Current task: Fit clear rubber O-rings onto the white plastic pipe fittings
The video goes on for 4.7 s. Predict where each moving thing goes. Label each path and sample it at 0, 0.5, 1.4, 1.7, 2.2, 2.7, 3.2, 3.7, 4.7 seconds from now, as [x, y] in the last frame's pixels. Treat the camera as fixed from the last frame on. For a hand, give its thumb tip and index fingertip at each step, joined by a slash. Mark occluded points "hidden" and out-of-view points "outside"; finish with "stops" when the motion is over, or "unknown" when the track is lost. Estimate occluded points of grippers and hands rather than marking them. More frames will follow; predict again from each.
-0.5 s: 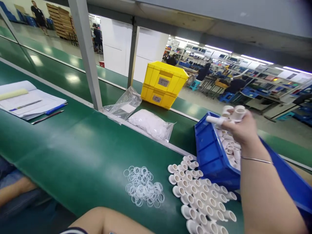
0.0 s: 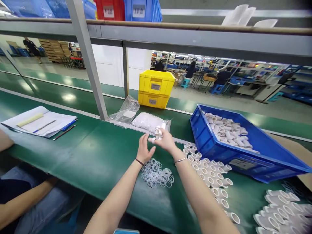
handful of white plastic pipe fittings: [157, 135] [150, 138] [147, 143] stops
left hand: [156, 148]/[151, 137] [147, 141]/[146, 133] [135, 135]/[141, 135] [133, 135]/[139, 134] [131, 135]/[136, 135] [128, 137]/[133, 137] [133, 143]/[135, 143] [140, 152]/[136, 147] [141, 153]/[137, 149]
right hand: [155, 140]/[156, 132] [146, 150]/[143, 141] [145, 153]/[152, 135] [151, 144]/[157, 135] [155, 146]/[156, 142] [153, 157]/[156, 147] [171, 157]/[166, 150] [178, 167]/[171, 163] [177, 160]/[175, 150]

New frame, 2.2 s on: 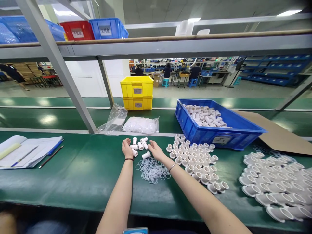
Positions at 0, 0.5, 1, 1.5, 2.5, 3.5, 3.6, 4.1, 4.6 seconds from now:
white plastic pipe fitting: [135, 153] [135, 153] [133, 156] [132, 156] [134, 156] [135, 159] [135, 160] [128, 162] [125, 159]
left hand: [123, 140]/[129, 139] [121, 143]/[126, 142] [127, 147]/[129, 147] [136, 154]/[131, 151] [137, 155]/[133, 152] [136, 160]/[133, 154] [136, 161]/[133, 154] [129, 156]/[130, 160] [130, 156]/[126, 154]
right hand: [148, 145]/[149, 141] [148, 155]/[150, 145] [163, 150]/[158, 146] [171, 157]/[165, 156] [169, 152]/[167, 144] [165, 165]/[160, 156] [162, 165]/[157, 158] [159, 164]/[153, 162] [164, 157]/[160, 158]

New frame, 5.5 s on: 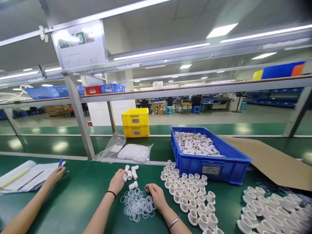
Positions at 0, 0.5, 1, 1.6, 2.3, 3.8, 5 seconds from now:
white plastic pipe fitting: [125, 177] [143, 182] [144, 180] [147, 183] [148, 184] [147, 190] [150, 189]
left hand: [121, 178]/[126, 175] [144, 181]/[143, 176] [145, 182]/[146, 178] [149, 190]/[148, 181] [150, 186]/[150, 184] [149, 193]/[149, 191] [152, 192]/[154, 187]
right hand: [149, 184]/[146, 187] [150, 184]/[151, 184] [151, 180]/[152, 180] [152, 182]/[153, 181] [151, 183]/[151, 183] stops

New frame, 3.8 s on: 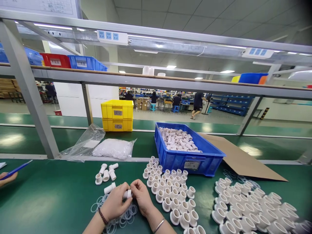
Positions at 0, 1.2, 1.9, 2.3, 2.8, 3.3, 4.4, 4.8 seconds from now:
white plastic pipe fitting: [127, 194] [131, 193] [130, 189] [129, 187] [129, 185] [128, 185] [126, 181] [129, 184]
clear rubber O-ring: [131, 194] [134, 192] [133, 188] [132, 187] [131, 185] [130, 185] hidden hidden
left hand: [130, 197]/[129, 195] [133, 197]/[135, 190] [132, 192]/[133, 186] [130, 189]/[130, 183] [128, 185]/[129, 182] [128, 183]/[129, 183] [126, 184]/[124, 176] [129, 186]/[129, 180]
right hand: [131, 185]/[133, 188] [136, 183]/[135, 186] [133, 184]/[133, 189] [134, 182]/[132, 187] [134, 184]/[131, 187] [133, 185]/[131, 187] [131, 185]/[131, 181] [131, 189]/[132, 181]

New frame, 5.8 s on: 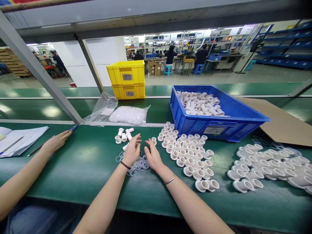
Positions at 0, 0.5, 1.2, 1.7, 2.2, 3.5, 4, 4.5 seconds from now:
white plastic pipe fitting: [125, 148] [126, 143] [137, 144] [140, 145] [141, 146] [138, 146] [143, 149] [145, 153]
left hand: [139, 144]/[140, 135] [131, 144]/[129, 141] [141, 145]/[140, 139] [143, 145]/[142, 140] [144, 148]/[144, 142] [140, 147]/[141, 143] [147, 150]/[146, 147] [148, 155]/[149, 151]
right hand: [145, 148]/[145, 142] [143, 152]/[142, 146] [139, 158]/[136, 158] [140, 155]/[138, 156] [143, 154]/[140, 156] [146, 148]/[145, 150] [149, 146]/[148, 147] [150, 144]/[148, 149]

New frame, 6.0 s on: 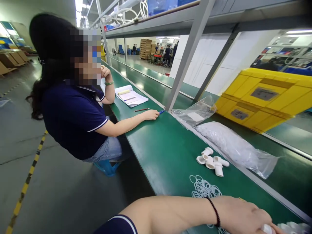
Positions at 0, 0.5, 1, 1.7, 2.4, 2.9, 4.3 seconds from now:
white plastic pipe fitting: [268, 229] [269, 231] [270, 233] outside outside outside [280, 230]
left hand: outside/[266, 225] outside/[275, 229] outside/[277, 233] outside outside/[278, 231] outside/[278, 229] [286, 232]/[272, 222]

